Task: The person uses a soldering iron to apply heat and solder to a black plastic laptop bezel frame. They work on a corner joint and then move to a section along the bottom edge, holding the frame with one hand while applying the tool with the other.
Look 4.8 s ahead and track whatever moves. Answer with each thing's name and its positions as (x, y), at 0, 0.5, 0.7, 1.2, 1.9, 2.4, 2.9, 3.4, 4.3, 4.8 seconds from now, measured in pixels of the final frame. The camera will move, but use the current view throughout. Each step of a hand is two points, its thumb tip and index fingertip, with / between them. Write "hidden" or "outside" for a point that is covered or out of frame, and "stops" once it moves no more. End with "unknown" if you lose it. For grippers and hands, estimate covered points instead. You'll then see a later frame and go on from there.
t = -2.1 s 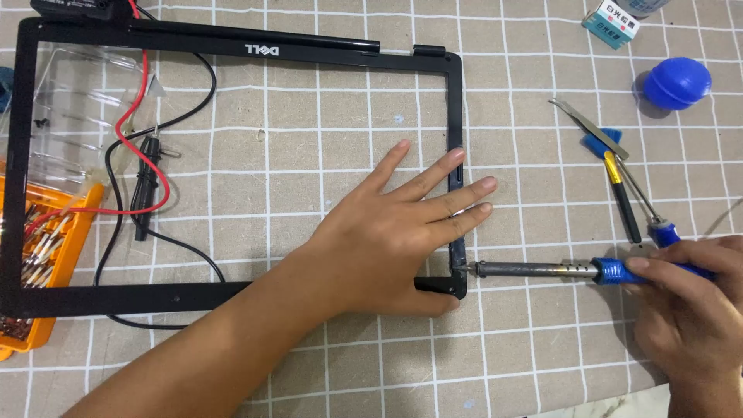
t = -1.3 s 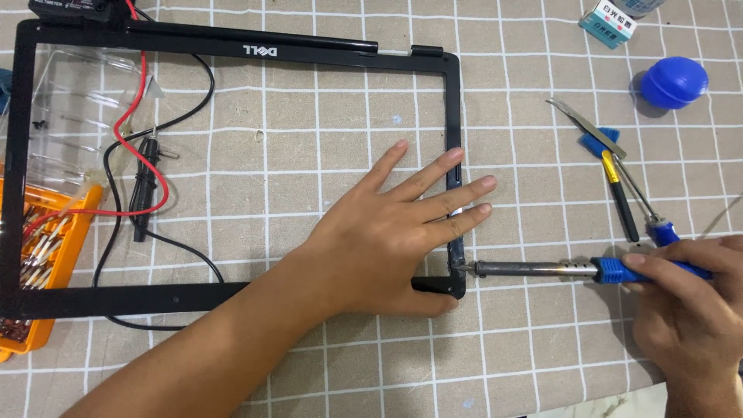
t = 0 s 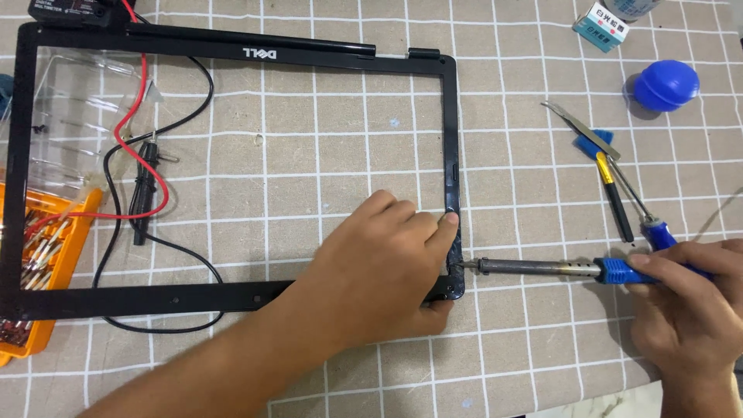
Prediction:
black plastic laptop bezel frame: (232, 297) (231, 298) (231, 296) (232, 296) (231, 294) (231, 293) (226, 294) (214, 303) (695, 300) hidden
soldering iron with blue handle: (589, 269) (585, 269) (584, 271) (582, 269) (581, 271) (578, 275) (611, 265) (669, 261) (742, 272) outside
left hand: (448, 294)/(451, 221) (444, 299)/(452, 220) (445, 303)/(452, 220) (444, 300)/(452, 219) (444, 302)/(452, 219) (445, 303)/(452, 220) (443, 308)/(451, 219) (418, 224)/(466, 245) unknown
right hand: (626, 273)/(637, 251) (622, 269)/(633, 253) (620, 278)/(629, 254) (620, 272)/(628, 253) (622, 273)/(626, 256) (618, 274)/(623, 259) (652, 264)/(663, 252) (728, 270)/(740, 260) outside unknown

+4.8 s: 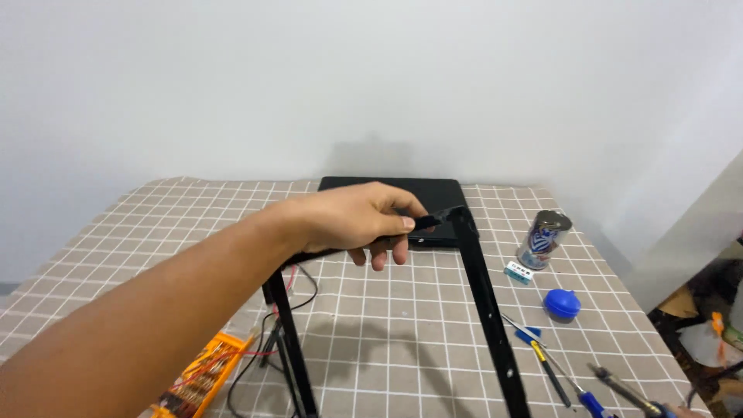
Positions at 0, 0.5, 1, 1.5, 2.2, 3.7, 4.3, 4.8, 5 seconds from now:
black plastic laptop bezel frame: (492, 325) (477, 373) (436, 356) (405, 335) (399, 334) stops
soldering iron with blue handle: (605, 385) (588, 349) (440, 308) (434, 335) (431, 341) (426, 344) stops
left hand: (413, 220)/(426, 231) (347, 317)/(360, 303) (335, 325)/(349, 318) (336, 324)/(347, 324) (336, 325)/(346, 321) (331, 331)/(343, 321) (331, 331)/(343, 320) (331, 329)/(338, 308) (330, 329)/(343, 312)

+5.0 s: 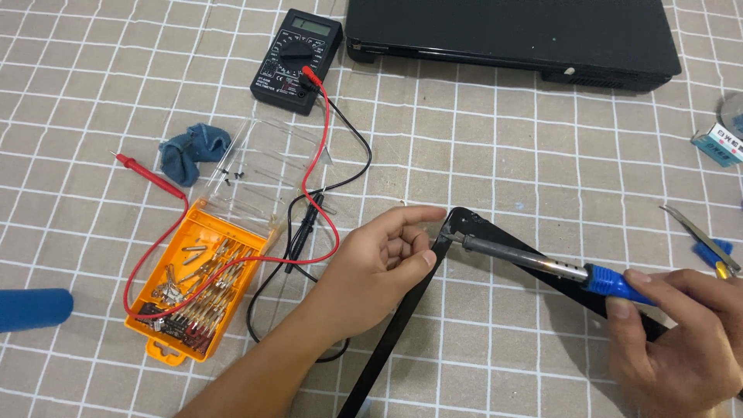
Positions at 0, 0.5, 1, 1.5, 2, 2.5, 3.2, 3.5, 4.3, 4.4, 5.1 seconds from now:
soldering iron with blue handle: (578, 274) (578, 279) (580, 276) (579, 281) (582, 279) (586, 281) (588, 281) stops
right hand: (620, 288)/(642, 272) (620, 292)/(642, 275) (621, 289)/(643, 273) (620, 292)/(643, 275) (625, 293)/(644, 282) (627, 298)/(648, 282) (630, 301)/(653, 282) (633, 301)/(656, 281) (628, 309)/(660, 279) (631, 303)/(658, 282) (634, 303)/(660, 287)

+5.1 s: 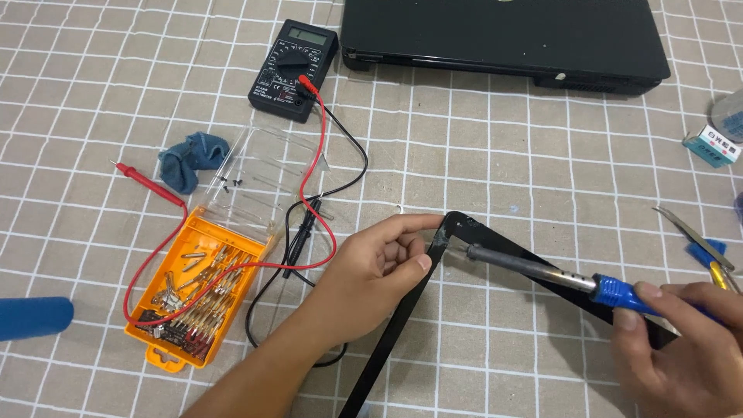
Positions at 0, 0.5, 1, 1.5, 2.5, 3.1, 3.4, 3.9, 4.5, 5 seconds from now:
soldering iron with blue handle: (585, 284) (585, 285) (586, 284) (588, 282) (580, 281) (573, 277) (572, 275) (578, 278) (576, 276) (586, 279)
right hand: (627, 302)/(651, 286) (626, 303)/(652, 288) (624, 307)/(651, 283) (626, 303)/(653, 283) (621, 297)/(642, 280) (614, 293)/(635, 271) (615, 291)/(634, 271) (620, 291)/(641, 274) (622, 288)/(636, 276) (626, 293)/(649, 277)

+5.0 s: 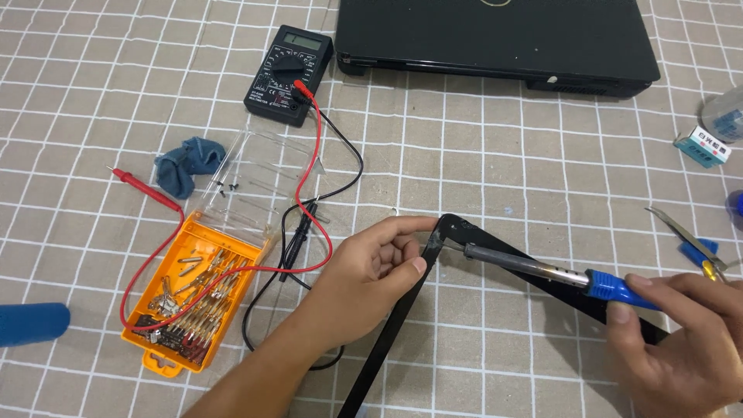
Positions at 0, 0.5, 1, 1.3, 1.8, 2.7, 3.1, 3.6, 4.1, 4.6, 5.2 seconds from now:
soldering iron with blue handle: (579, 280) (576, 280) (567, 277) (567, 276) (570, 275) (568, 274) (567, 277) (568, 275) (573, 278) (568, 278) (565, 282)
right hand: (619, 293)/(641, 277) (618, 291)/(639, 277) (607, 289)/(629, 273) (608, 287)/(629, 273) (612, 288)/(631, 274) (609, 287)/(630, 273) (606, 291)/(629, 274) (607, 288)/(632, 272) (613, 289)/(636, 273) (607, 288)/(632, 272) (604, 293)/(626, 279)

